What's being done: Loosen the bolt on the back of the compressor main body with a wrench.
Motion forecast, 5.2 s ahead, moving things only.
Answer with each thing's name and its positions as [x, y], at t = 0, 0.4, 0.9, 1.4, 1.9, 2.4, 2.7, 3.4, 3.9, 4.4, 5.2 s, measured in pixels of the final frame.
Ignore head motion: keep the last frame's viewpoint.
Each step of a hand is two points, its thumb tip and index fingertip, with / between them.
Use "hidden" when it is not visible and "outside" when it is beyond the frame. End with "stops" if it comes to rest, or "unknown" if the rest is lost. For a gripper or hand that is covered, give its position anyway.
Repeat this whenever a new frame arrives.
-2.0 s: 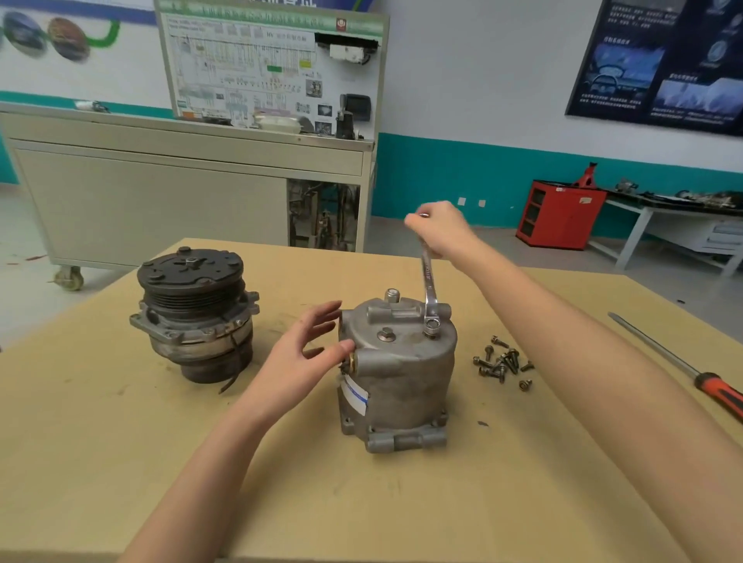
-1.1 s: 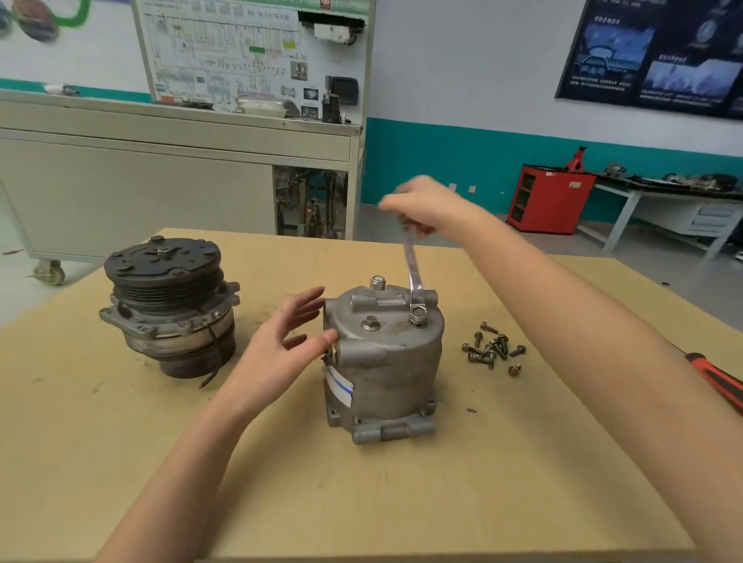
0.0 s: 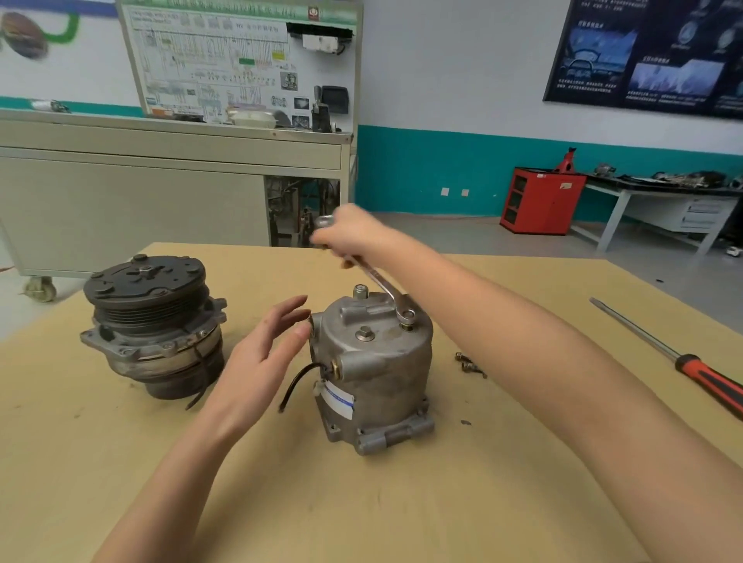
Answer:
silver ring wrench: [368, 270] [477, 340] [374, 288] [468, 287] [412, 253] [426, 296] [508, 312] [484, 323] [460, 250] [432, 313] [447, 310]
hex flange bolt: [407, 319] [411, 321] [409, 320] [405, 319] [403, 318] [406, 319] [423, 274] [470, 348] hidden hidden hidden
left hand: [307, 325]/[311, 288] [393, 378]/[345, 301] [381, 374]/[354, 297] [391, 375]/[354, 296] [383, 369]/[349, 294] [382, 370]/[348, 297] [383, 367]/[347, 295] [381, 368]/[345, 296] stops
right hand: [318, 235]/[323, 240] [488, 314]/[486, 351] [284, 226]/[281, 215] [528, 226]/[515, 236] [412, 185]/[400, 199] [382, 319]/[402, 316] [404, 260]/[415, 263] [463, 340]/[491, 338] [545, 182]/[523, 207] [502, 259]/[482, 280] [520, 258]/[499, 282]

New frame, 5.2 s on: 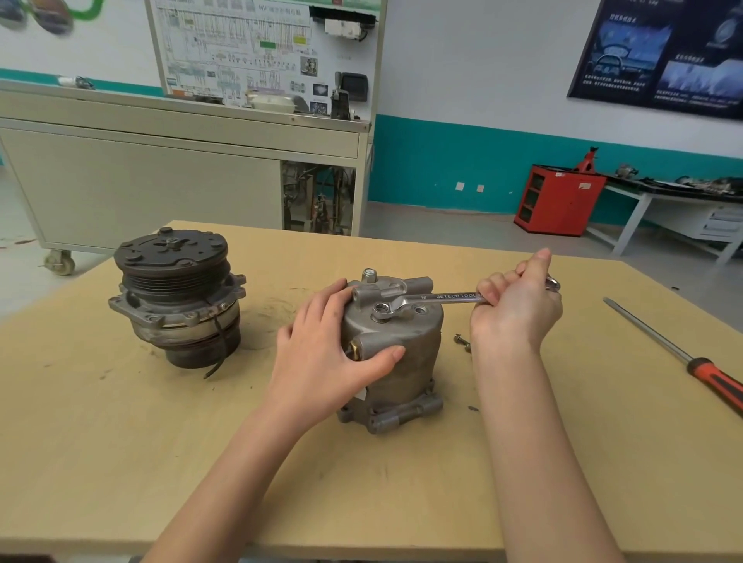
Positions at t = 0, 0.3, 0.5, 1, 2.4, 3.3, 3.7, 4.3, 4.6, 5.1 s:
silver ring wrench: [462, 297] [462, 284] [473, 298] [461, 333] hidden [333, 268] [333, 285] [370, 326] [467, 333] [377, 262]
left hand: [401, 347]/[361, 282] [401, 347]/[360, 281] [401, 347]/[361, 279] [401, 348]/[362, 282] [377, 375]/[358, 316] [385, 349]/[321, 269] [385, 348]/[337, 276] [378, 355]/[335, 287] [378, 351]/[325, 274] [373, 340]/[332, 273]
right hand: [539, 249]/[517, 271] [535, 223]/[517, 250] [558, 243]/[534, 272] [540, 317]/[536, 334] [219, 305]/[225, 301] [260, 203]/[267, 209] [235, 219]/[246, 227] [260, 393]/[288, 409] [552, 341]/[557, 369] [362, 220]/[374, 235]

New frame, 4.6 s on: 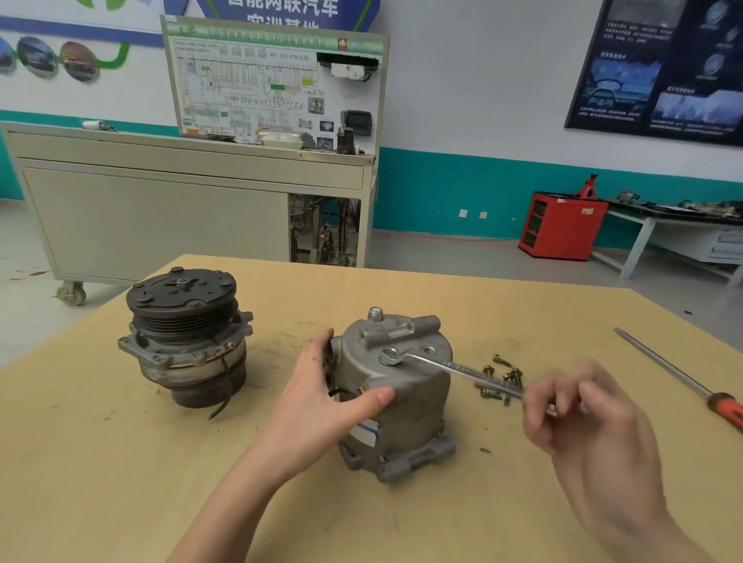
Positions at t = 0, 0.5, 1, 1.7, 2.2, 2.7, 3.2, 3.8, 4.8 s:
silver ring wrench: [476, 376] [383, 297] [361, 292] [346, 282] [327, 315] [396, 401] [455, 321] hidden [393, 297]
left hand: [385, 394]/[332, 312] [380, 383]/[338, 311] [384, 381]/[337, 314] [383, 318]/[345, 299] [387, 340]/[369, 319] [389, 374]/[380, 292] [390, 406]/[405, 337] [358, 402]/[332, 329] [327, 324]/[332, 296]
right hand: [564, 385]/[571, 417] [368, 255]/[380, 270] [341, 240]/[346, 260] [302, 222]/[312, 241] [240, 266]/[253, 281] [377, 441]/[379, 457] [491, 295]/[489, 311] [196, 295]/[212, 287] [383, 245]/[387, 242]

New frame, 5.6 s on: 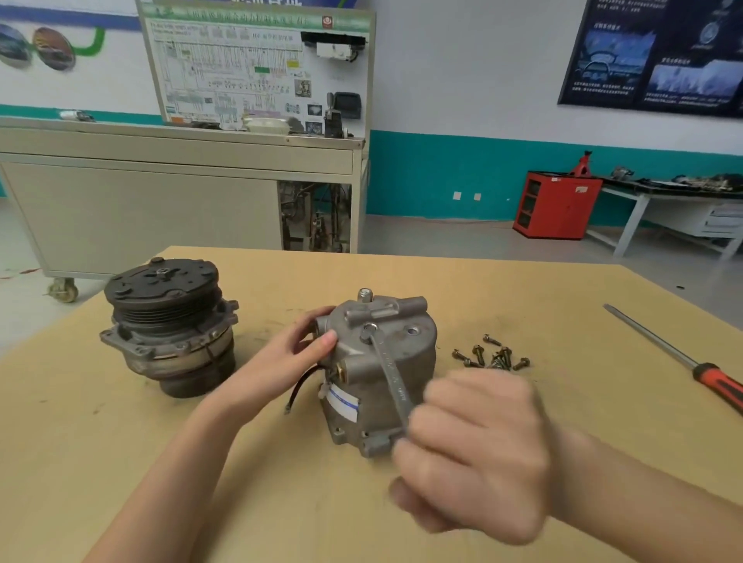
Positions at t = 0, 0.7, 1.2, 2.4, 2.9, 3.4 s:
silver ring wrench: [397, 389] [340, 283] [407, 387] [450, 382] [349, 284] [423, 396]
left hand: [338, 333]/[343, 307] [341, 334]/[344, 309] [353, 328]/[343, 312] [345, 336]/[349, 313] [355, 334]/[345, 311] [343, 335]/[350, 313]
right hand: [384, 422]/[405, 432] [296, 237]/[302, 237] [405, 422]/[404, 418] [502, 400]/[479, 405] [308, 242]/[323, 254] [449, 434]/[435, 416]

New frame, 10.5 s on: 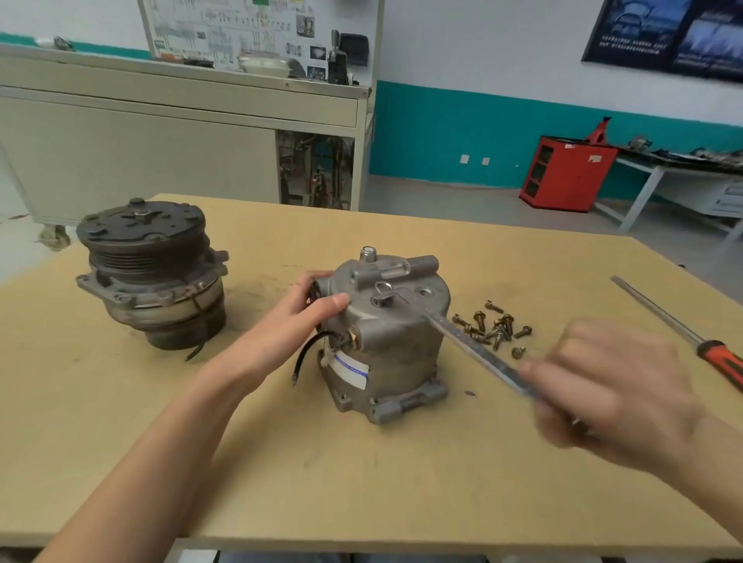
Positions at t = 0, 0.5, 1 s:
silver ring wrench: [474, 348] [350, 233] [471, 337]
right hand: [513, 361]/[502, 351] [298, 174]/[311, 189] [502, 301]/[496, 372]

